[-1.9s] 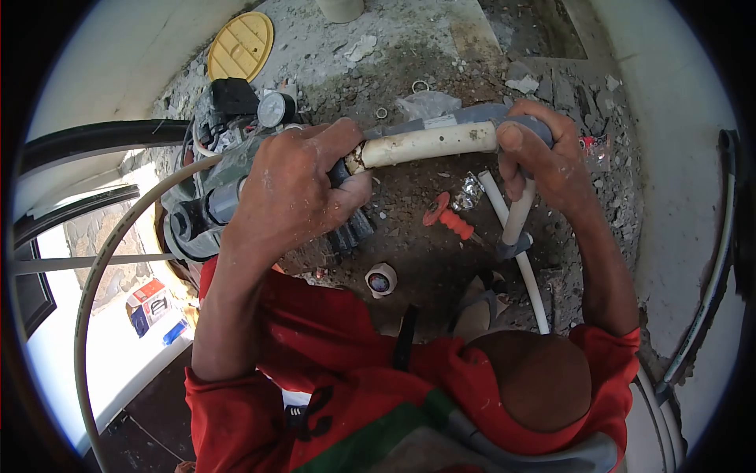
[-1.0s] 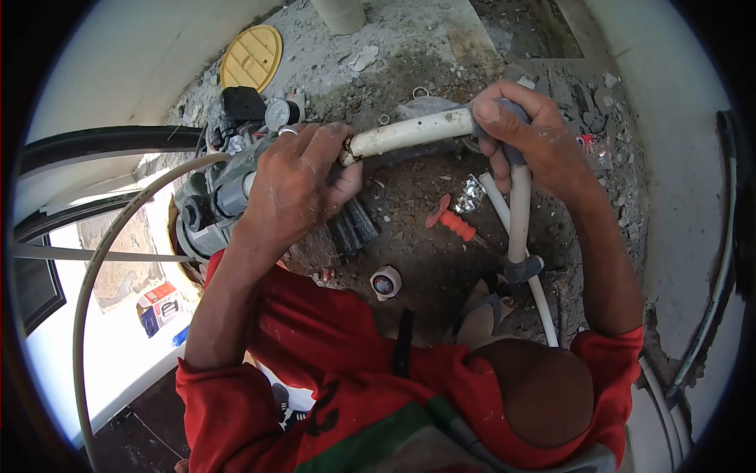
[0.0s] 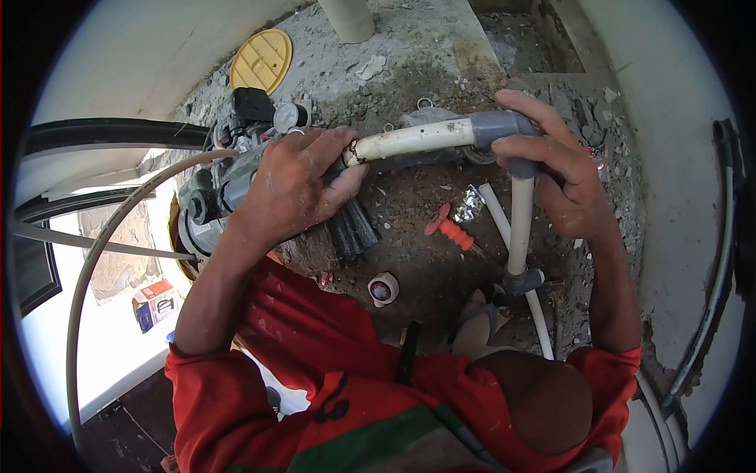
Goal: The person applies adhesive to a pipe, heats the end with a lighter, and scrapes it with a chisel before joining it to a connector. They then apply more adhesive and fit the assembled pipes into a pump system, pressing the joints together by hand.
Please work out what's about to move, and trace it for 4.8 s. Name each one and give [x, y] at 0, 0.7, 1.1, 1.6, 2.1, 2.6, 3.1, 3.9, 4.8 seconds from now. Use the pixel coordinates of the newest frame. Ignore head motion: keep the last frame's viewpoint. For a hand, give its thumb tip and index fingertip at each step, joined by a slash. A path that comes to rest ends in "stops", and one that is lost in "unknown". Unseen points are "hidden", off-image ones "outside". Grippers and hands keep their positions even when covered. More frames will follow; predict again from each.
bent white PVC pipe assembly with grey elbows: [494, 127] [490, 125] [483, 126] [482, 127] [486, 127] [486, 130] [491, 138] [407, 142] [409, 141]
left hand: [357, 175]/[352, 133] [379, 170]/[378, 146] [358, 149]/[371, 115] [354, 139]/[363, 112] [350, 127]/[359, 116] [375, 170]/[358, 147] [355, 162]/[346, 151] [325, 180]/[352, 175] [309, 172]/[339, 158]
right hand: [540, 171]/[502, 151] [513, 174]/[492, 147] [510, 169]/[490, 147] [507, 169]/[489, 147] [506, 168]/[489, 148] [501, 173]/[497, 128] [494, 167]/[489, 115] [425, 165]/[412, 122] [411, 162]/[408, 131]

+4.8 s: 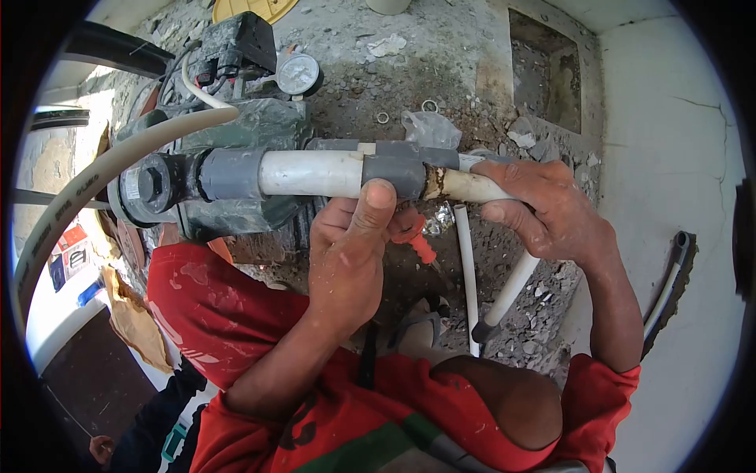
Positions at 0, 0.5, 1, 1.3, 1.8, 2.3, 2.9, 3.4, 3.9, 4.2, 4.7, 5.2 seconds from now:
bent white PVC pipe assembly with grey elbows: [484, 188] [488, 190] [504, 291] [517, 289] [516, 290] [529, 286] [540, 276] [534, 278] [517, 273] [543, 255] [541, 239] [547, 238]
left hand: [371, 188]/[403, 177] [371, 192]/[403, 174] [362, 184]/[412, 171] [337, 182]/[381, 153] [342, 181]/[386, 157] [265, 206]/[324, 177] [173, 275]/[224, 227] [339, 182]/[383, 165] [332, 184]/[375, 162] [343, 185]/[385, 160] [402, 215]/[418, 200] [441, 191]/[436, 160]
right hand: [486, 216]/[479, 172] [485, 216]/[480, 179] [442, 208]/[455, 171] [424, 213]/[442, 170] [422, 203]/[439, 177] [415, 200]/[407, 181] [426, 203]/[426, 206] [425, 217]/[430, 177] [413, 192]/[426, 175] [416, 208]/[415, 196] [415, 239]/[398, 158] [355, 132]/[398, 136]

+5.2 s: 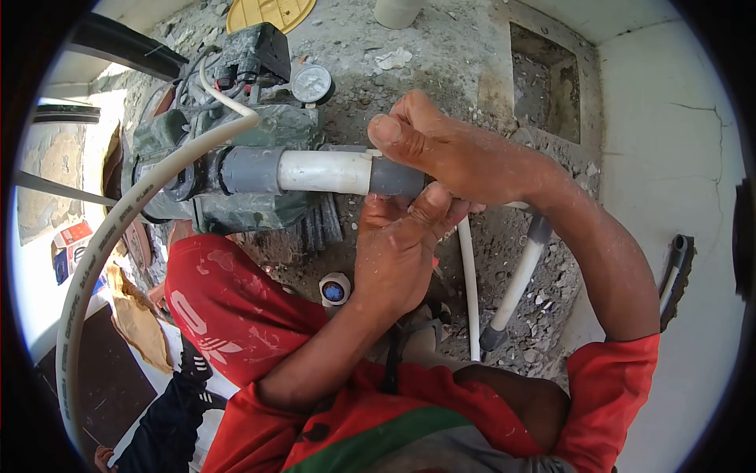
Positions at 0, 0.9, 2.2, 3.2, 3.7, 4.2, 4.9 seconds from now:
bent white PVC pipe assembly with grey elbows: [539, 231] [551, 198] [553, 211] [541, 217] [550, 221] [553, 224] [555, 211]
left hand: [441, 188]/[437, 162] [449, 198]/[440, 158] [445, 184]/[442, 161] [427, 193]/[432, 168] [370, 152]/[386, 143] [373, 156]/[390, 150] [378, 151]/[389, 146]
right hand: [367, 132]/[403, 141] [539, 204]/[532, 183] [542, 201]/[527, 204] [531, 231]/[544, 199] [536, 222]/[543, 193] [535, 238]/[535, 200] [543, 224]/[531, 193]

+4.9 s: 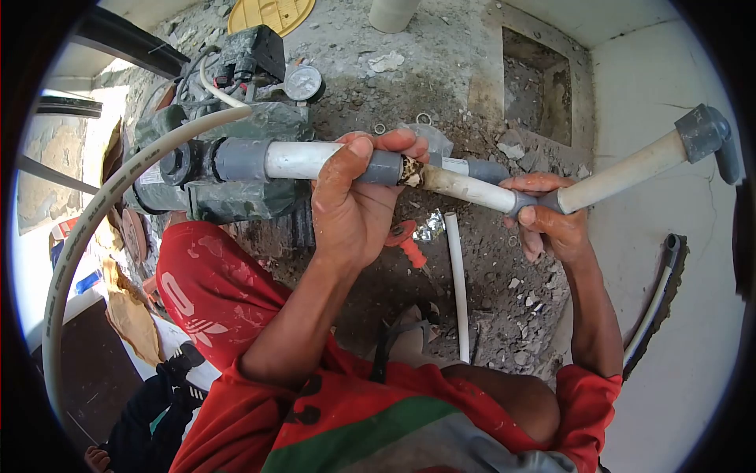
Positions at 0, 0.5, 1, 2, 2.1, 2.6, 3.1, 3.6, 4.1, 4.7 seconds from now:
bent white PVC pipe assembly with grey elbows: [534, 202] [537, 203] [541, 199] [547, 201] [545, 201] [548, 200] [576, 197] [518, 294] [508, 305] [515, 273]
left hand: [356, 141]/[367, 137] [355, 145]/[371, 141] [398, 255]/[376, 228] [403, 202]/[405, 169] [401, 200]/[404, 166] [395, 189]/[407, 154] [388, 192]/[399, 156] [393, 192]/[415, 155] [398, 199]/[409, 168] [361, 189]/[372, 123]
right hand: [522, 214]/[510, 186] [516, 213]/[517, 180] [520, 213]/[517, 178] [527, 219]/[538, 184] [526, 220]/[535, 184] [527, 221]/[534, 188] [557, 206]/[560, 184] [526, 282]/[525, 275] [516, 294]/[514, 286] [523, 261]/[523, 251]

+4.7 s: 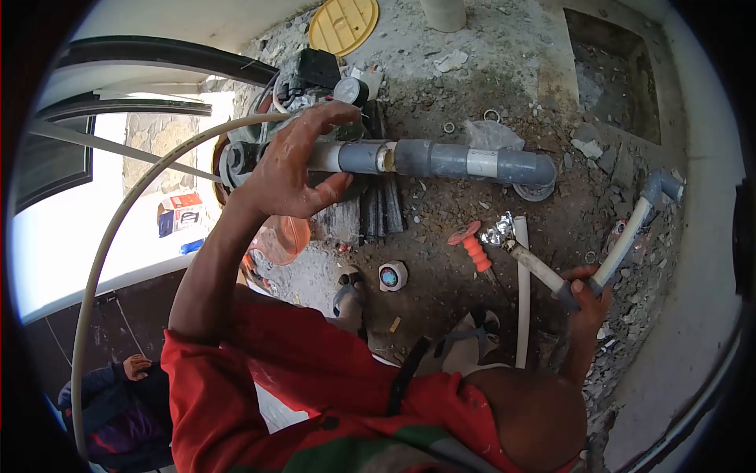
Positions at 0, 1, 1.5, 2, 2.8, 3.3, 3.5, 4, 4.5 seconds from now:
bent white PVC pipe assembly with grey elbows: [572, 293] [552, 323] [499, 354] stops
left hand: [352, 179]/[352, 123] [322, 198]/[265, 185] [303, 173]/[278, 138] [307, 172]/[282, 132] [324, 168]/[282, 133] [336, 170]/[286, 133] [335, 171]/[285, 134] [335, 169]/[283, 133] [322, 182]/[315, 142]
right hand: [580, 279]/[585, 267] [549, 316]/[557, 315] [347, 187]/[353, 135] [374, 156]/[380, 144] [373, 151]/[383, 142] [358, 183]/[369, 143] [361, 203]/[350, 173] [376, 201]/[356, 174] [378, 209]/[360, 178]

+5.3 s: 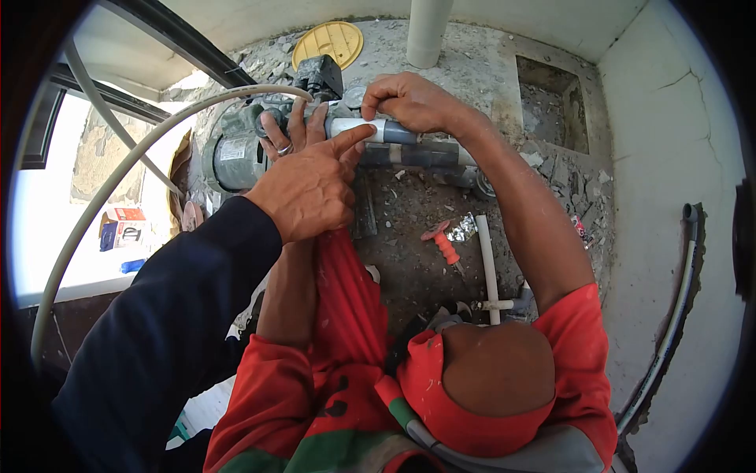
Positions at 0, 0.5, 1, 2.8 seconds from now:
left hand: [357, 150]/[354, 122] [353, 150]/[355, 117] [359, 152]/[348, 118] [207, 164]/[199, 150]
right hand: [380, 111]/[367, 116] [386, 101]/[377, 106] [485, 231]/[482, 224] [436, 258]/[435, 252]

